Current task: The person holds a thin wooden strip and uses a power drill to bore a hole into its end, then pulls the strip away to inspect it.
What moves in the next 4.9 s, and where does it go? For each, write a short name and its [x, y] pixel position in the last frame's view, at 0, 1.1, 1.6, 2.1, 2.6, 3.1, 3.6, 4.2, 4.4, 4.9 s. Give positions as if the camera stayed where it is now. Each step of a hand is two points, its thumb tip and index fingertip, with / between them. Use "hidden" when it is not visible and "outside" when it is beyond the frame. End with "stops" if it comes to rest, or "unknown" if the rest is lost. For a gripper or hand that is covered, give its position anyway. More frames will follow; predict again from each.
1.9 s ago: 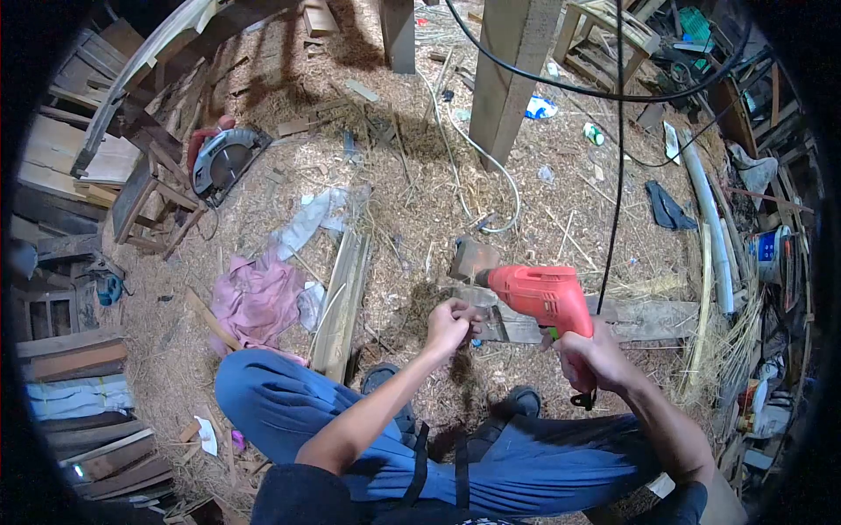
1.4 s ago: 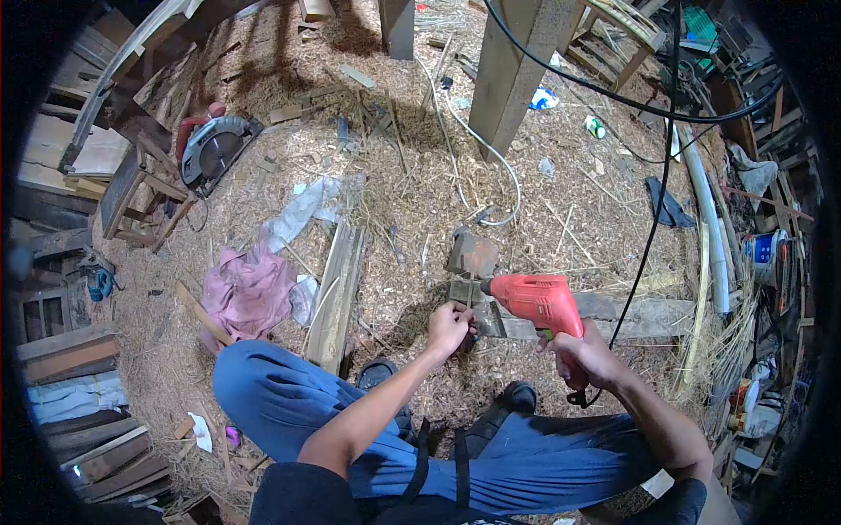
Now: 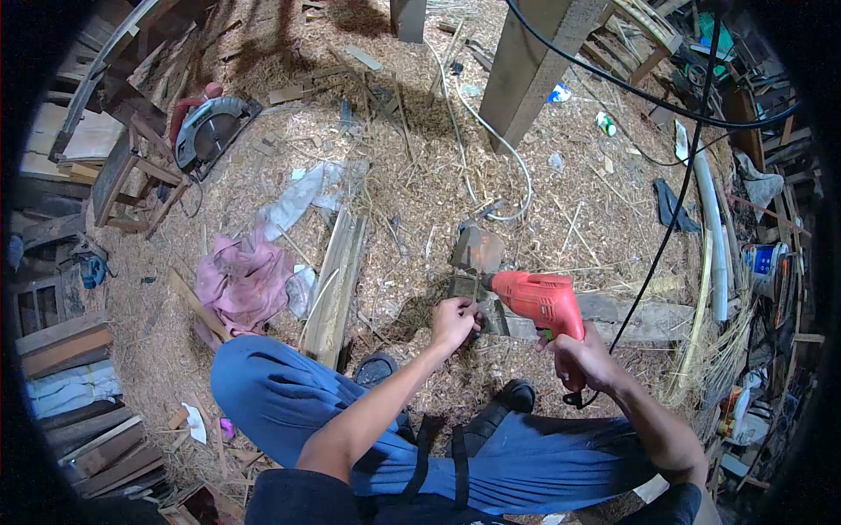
red corded power drill: [541, 301] [540, 301] [535, 290] [527, 287] [527, 283] [527, 282] [528, 282] [527, 281] [527, 281] [522, 277]
right hand: [554, 339]/[544, 339] [551, 341]/[544, 340] [545, 330]/[546, 324] [538, 321]/[543, 322] [540, 324]/[540, 317] [539, 316]/[540, 316] [542, 323]/[538, 316] [540, 317]/[542, 319] [539, 316]/[542, 318] [534, 311]/[537, 314]

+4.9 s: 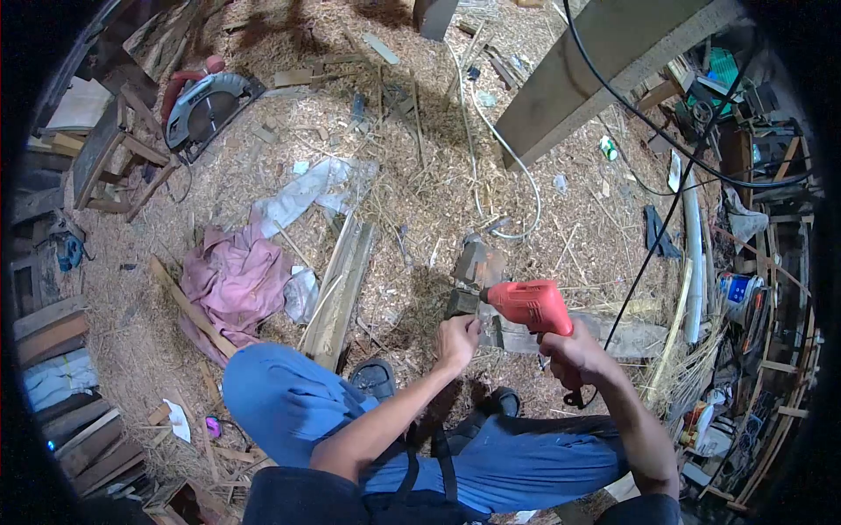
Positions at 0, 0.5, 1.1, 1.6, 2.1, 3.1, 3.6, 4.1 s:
red corded power drill: [534, 306] [544, 305] [571, 322] [620, 302] [642, 298] [604, 329] stops
thin wooden strip: [478, 304] [478, 301] [493, 292] [521, 240] [531, 191] [534, 197] [536, 202] [535, 204]
left hand: [474, 318]/[474, 321] [478, 315]/[476, 320] [487, 308]/[487, 313] [509, 272]/[509, 263] [524, 233]/[530, 222] [524, 237]/[524, 217] [526, 240]/[526, 219] [515, 241]/[514, 215]
right hand: [542, 338]/[543, 340] [552, 336]/[545, 335] [576, 362]/[563, 363] [616, 357]/[599, 347] [625, 362]/[620, 320] [590, 395]/[580, 370] [589, 398]/[577, 374] [589, 393]/[586, 380]

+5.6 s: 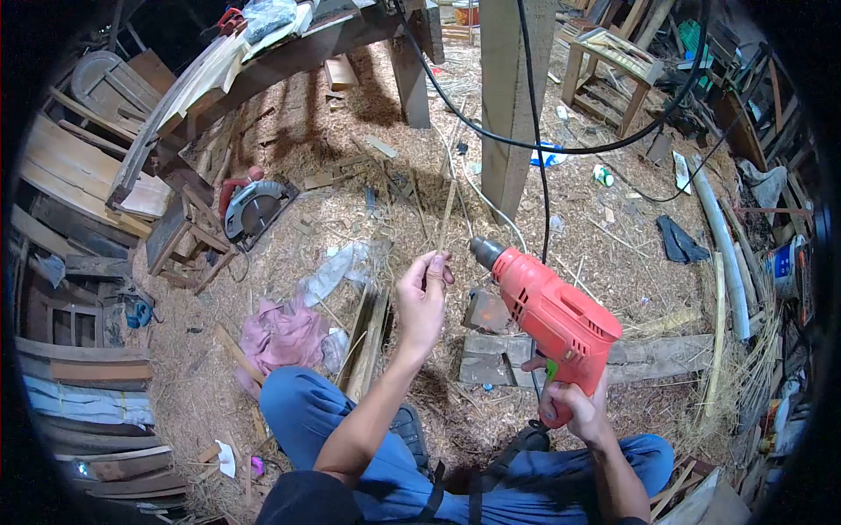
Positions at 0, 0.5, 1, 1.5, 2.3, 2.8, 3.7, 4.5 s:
thin wooden strip: [445, 223] [461, 229] [461, 229] [460, 229] [463, 230] [465, 231] [469, 230] [452, 227]
left hand: [440, 255]/[448, 252] [447, 261]/[458, 257] [447, 262]/[456, 257] [449, 261]/[457, 257] [449, 263]/[457, 257] [449, 266]/[448, 254] [453, 266]/[454, 259] [447, 261]/[456, 248]
right hand: [556, 387]/[539, 355] [549, 393]/[541, 353] [550, 388]/[536, 360] [549, 390]/[536, 359] [550, 387]/[534, 365] [548, 385]/[544, 375] [555, 384]/[544, 352] [553, 383]/[540, 364]

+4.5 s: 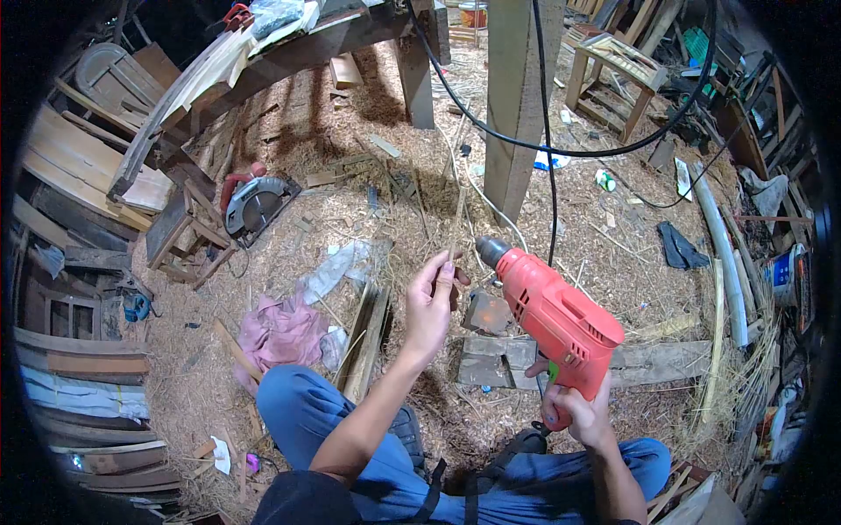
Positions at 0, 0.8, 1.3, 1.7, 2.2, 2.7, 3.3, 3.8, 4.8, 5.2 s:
thin wooden strip: [456, 227] [463, 231] [465, 230] [468, 235] [468, 234] [474, 234] [449, 227] [466, 229] [476, 233] [476, 234]

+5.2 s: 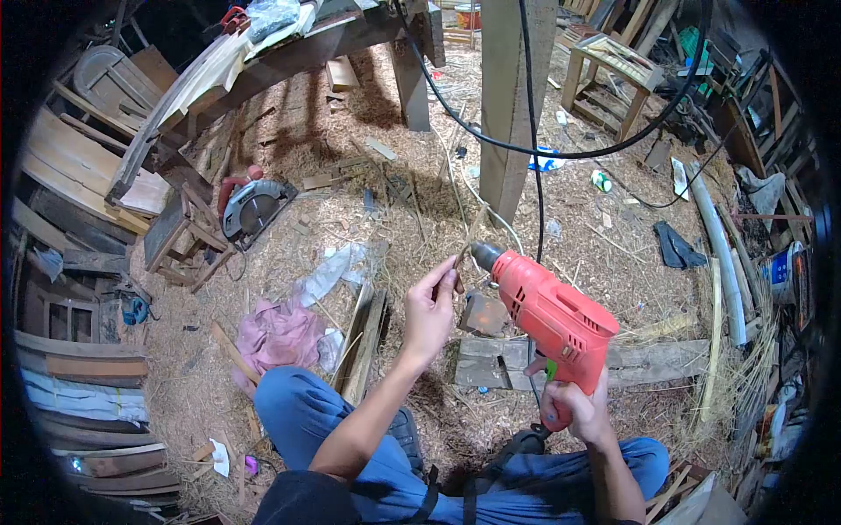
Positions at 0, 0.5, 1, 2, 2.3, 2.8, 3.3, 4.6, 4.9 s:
red corded power drill: [557, 315] [561, 309] [567, 305] [563, 305] [564, 304] [548, 299] [545, 316] [522, 359] [522, 358]
thin wooden strip: [470, 236] [445, 241] [466, 251] [465, 254] [462, 257] [459, 262] [469, 311] [475, 343] [475, 341]
left hand: [447, 269]/[448, 251] [444, 265]/[447, 254] [459, 269]/[469, 267] [459, 271]/[475, 280] [462, 273]/[474, 271] [458, 278]/[463, 275] [469, 322]/[472, 325] [473, 354]/[476, 356] [474, 353]/[477, 355]
right hand: [553, 384]/[542, 366] [555, 374]/[542, 356] [558, 367]/[550, 345] [556, 365]/[550, 340] [556, 363]/[551, 338] [546, 355]/[537, 340] [555, 362]/[544, 359] [536, 390]/[530, 389] [535, 389]/[529, 389]

